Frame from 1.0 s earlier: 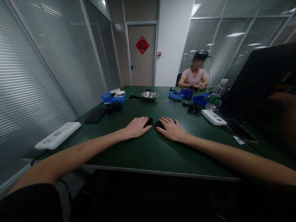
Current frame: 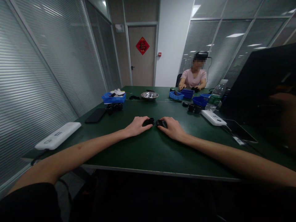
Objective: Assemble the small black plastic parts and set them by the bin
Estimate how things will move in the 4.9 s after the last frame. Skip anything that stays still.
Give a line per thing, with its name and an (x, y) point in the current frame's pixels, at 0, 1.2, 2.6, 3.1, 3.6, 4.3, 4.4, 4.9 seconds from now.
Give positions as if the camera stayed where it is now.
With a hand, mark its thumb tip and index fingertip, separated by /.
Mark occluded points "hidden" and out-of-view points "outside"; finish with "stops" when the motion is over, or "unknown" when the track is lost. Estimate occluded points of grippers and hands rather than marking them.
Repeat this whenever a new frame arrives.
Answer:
small black plastic shell: (148, 122) (147, 124) (114, 106) hidden hidden hidden hidden hidden
small black plastic cover: (161, 124) (153, 125) (114, 106) hidden hidden hidden hidden hidden
small black plastic shell: hidden hidden hidden hidden (190, 107) (188, 108) (184, 110) (149, 127)
left hand: (153, 125)/(151, 123) (154, 129)/(158, 119) (117, 110)/(114, 104) (153, 135)/(157, 131) (153, 137)/(159, 133) (153, 137)/(159, 133) (153, 136)/(159, 132) (155, 135)/(154, 127)
right hand: (159, 126)/(160, 122) (159, 132)/(148, 125) (159, 131)/(151, 125) (188, 110)/(190, 101) (189, 109)/(189, 104) (186, 111)/(186, 107) (182, 112)/(181, 108) (153, 131)/(152, 124)

